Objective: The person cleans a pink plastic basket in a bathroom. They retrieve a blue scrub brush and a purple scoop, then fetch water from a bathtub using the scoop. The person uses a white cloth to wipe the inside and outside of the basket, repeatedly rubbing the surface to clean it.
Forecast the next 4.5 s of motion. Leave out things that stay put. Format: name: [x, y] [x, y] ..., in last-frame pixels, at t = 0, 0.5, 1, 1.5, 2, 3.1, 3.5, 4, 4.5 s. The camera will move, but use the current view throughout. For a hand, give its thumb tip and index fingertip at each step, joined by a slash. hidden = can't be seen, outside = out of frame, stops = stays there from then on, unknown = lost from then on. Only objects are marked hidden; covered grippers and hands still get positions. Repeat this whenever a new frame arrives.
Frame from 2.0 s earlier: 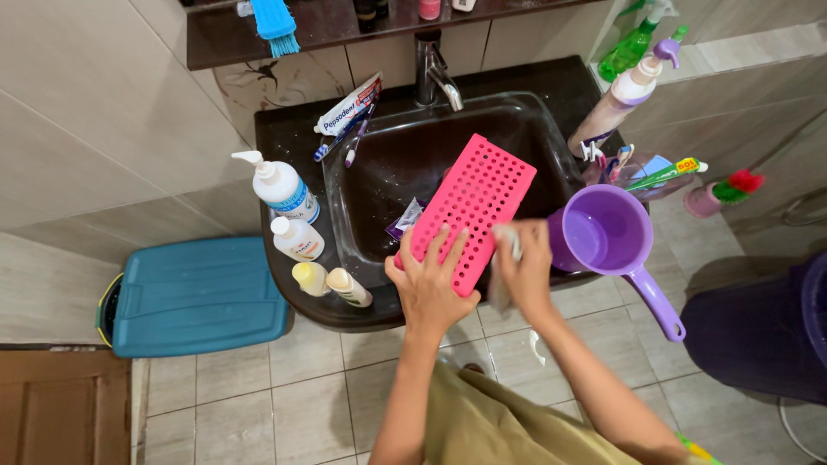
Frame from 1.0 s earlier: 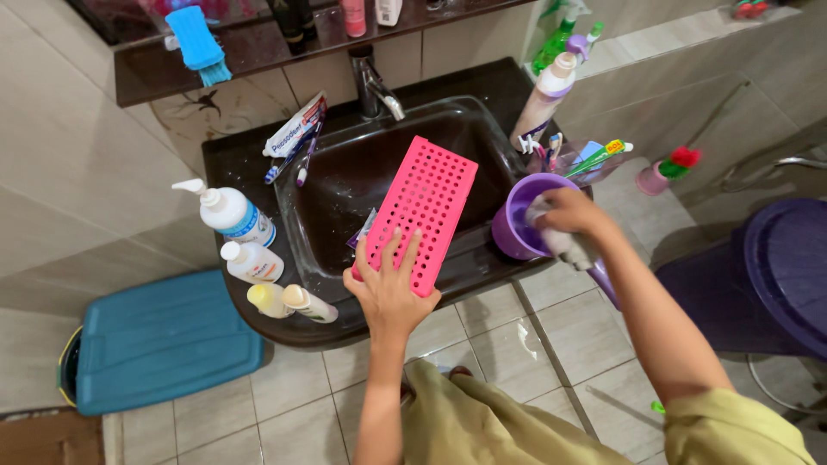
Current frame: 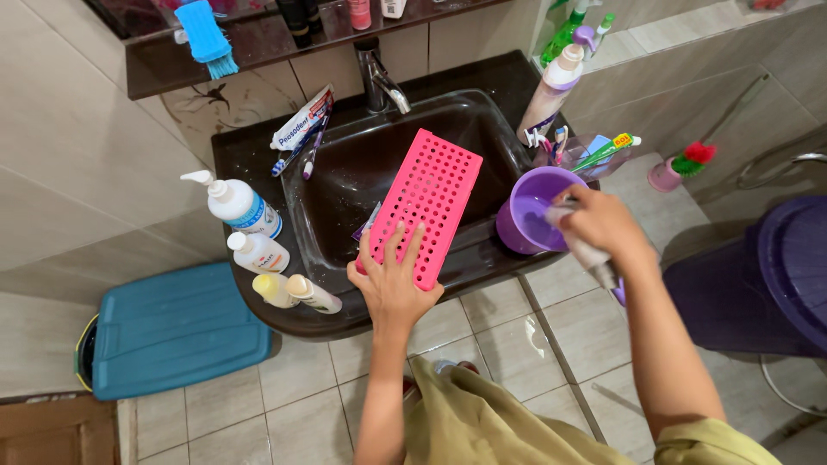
pink perforated plastic basket: [421, 208] [420, 217] [420, 220] [406, 233] [407, 236] [411, 238] [405, 237] [410, 237] [415, 240]
white cloth: [581, 242] [484, 281] [447, 281] [455, 253] [461, 254] [449, 267] [423, 299] [405, 316] [410, 319]
left hand: [434, 283]/[420, 227] [427, 290]/[416, 236] [425, 297]/[415, 240] [414, 313]/[401, 254] [415, 318]/[403, 259] [416, 319]/[404, 262] [414, 322]/[402, 261] [413, 321]/[384, 260] [418, 322]/[375, 268]
right hand: [564, 220]/[563, 201] [456, 262]/[453, 239] [441, 279]/[437, 264] [449, 232]/[453, 220] [463, 220]/[466, 209] [446, 267]/[442, 254] [429, 299]/[417, 285] [424, 330]/[400, 319] [417, 315]/[400, 300]

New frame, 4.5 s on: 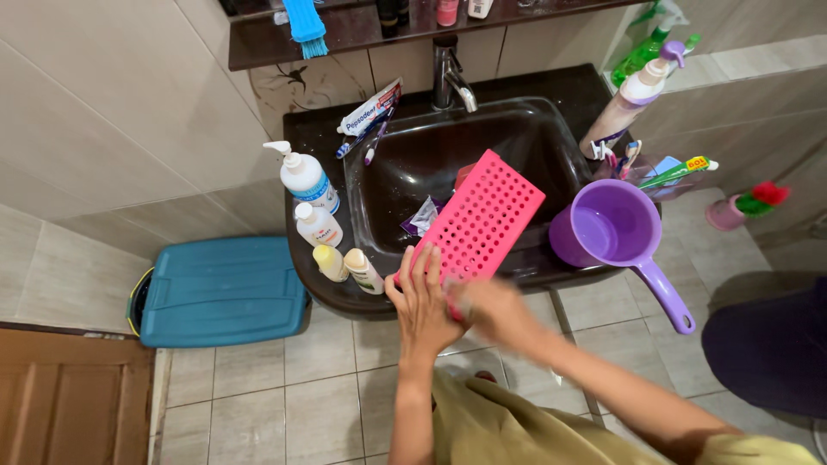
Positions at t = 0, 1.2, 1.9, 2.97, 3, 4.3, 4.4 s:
pink perforated plastic basket: [474, 229] [469, 232] [479, 224] [473, 221] [472, 221] [458, 275] [458, 273]
white cloth: [461, 305] [504, 191] [483, 312] [502, 228] [493, 233] [526, 263] [525, 248]
left hand: [465, 310]/[434, 250] [468, 307]/[426, 256] [477, 294]/[430, 242] [468, 301]/[432, 246] [469, 301]/[431, 246] [501, 271]/[477, 213] [499, 273]/[477, 214]
right hand: [468, 303]/[455, 285] [494, 205]/[490, 198] [482, 315]/[472, 304] [491, 241]/[486, 229] [487, 244]/[482, 234] [513, 246]/[514, 232] [517, 223]/[520, 211]

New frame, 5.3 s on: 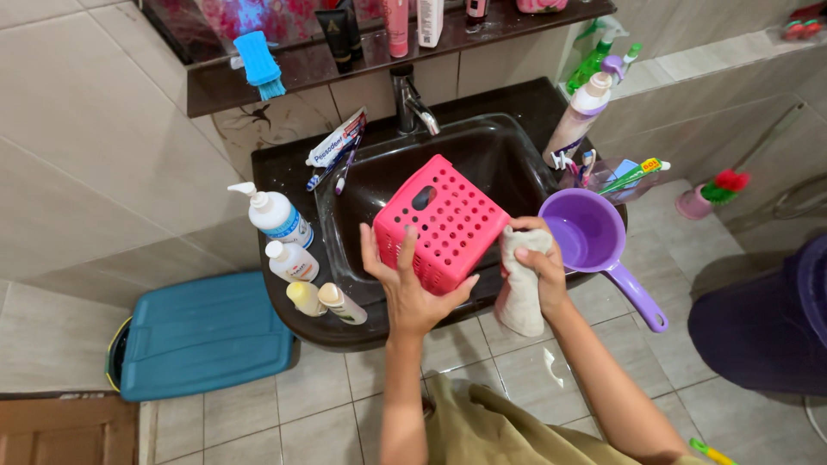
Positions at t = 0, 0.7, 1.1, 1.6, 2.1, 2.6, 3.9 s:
pink perforated plastic basket: [441, 223] [448, 240] [452, 248] [450, 248] [450, 247] [443, 256] [443, 274]
white cloth: [522, 282] [490, 308] [492, 318] [491, 315] [493, 307] [512, 300] [501, 306]
left hand: [474, 277]/[406, 233] [484, 288]/[421, 256] [489, 292]/[426, 266] [483, 291]/[423, 267] [479, 292]/[422, 269] [479, 302]/[416, 283] [474, 330]/[383, 288]
right hand: [520, 250]/[513, 223] [482, 316]/[478, 291] [485, 324]/[480, 304] [487, 322]/[480, 300] [490, 314]/[482, 291] [505, 298]/[499, 281] [491, 291]/[484, 274]

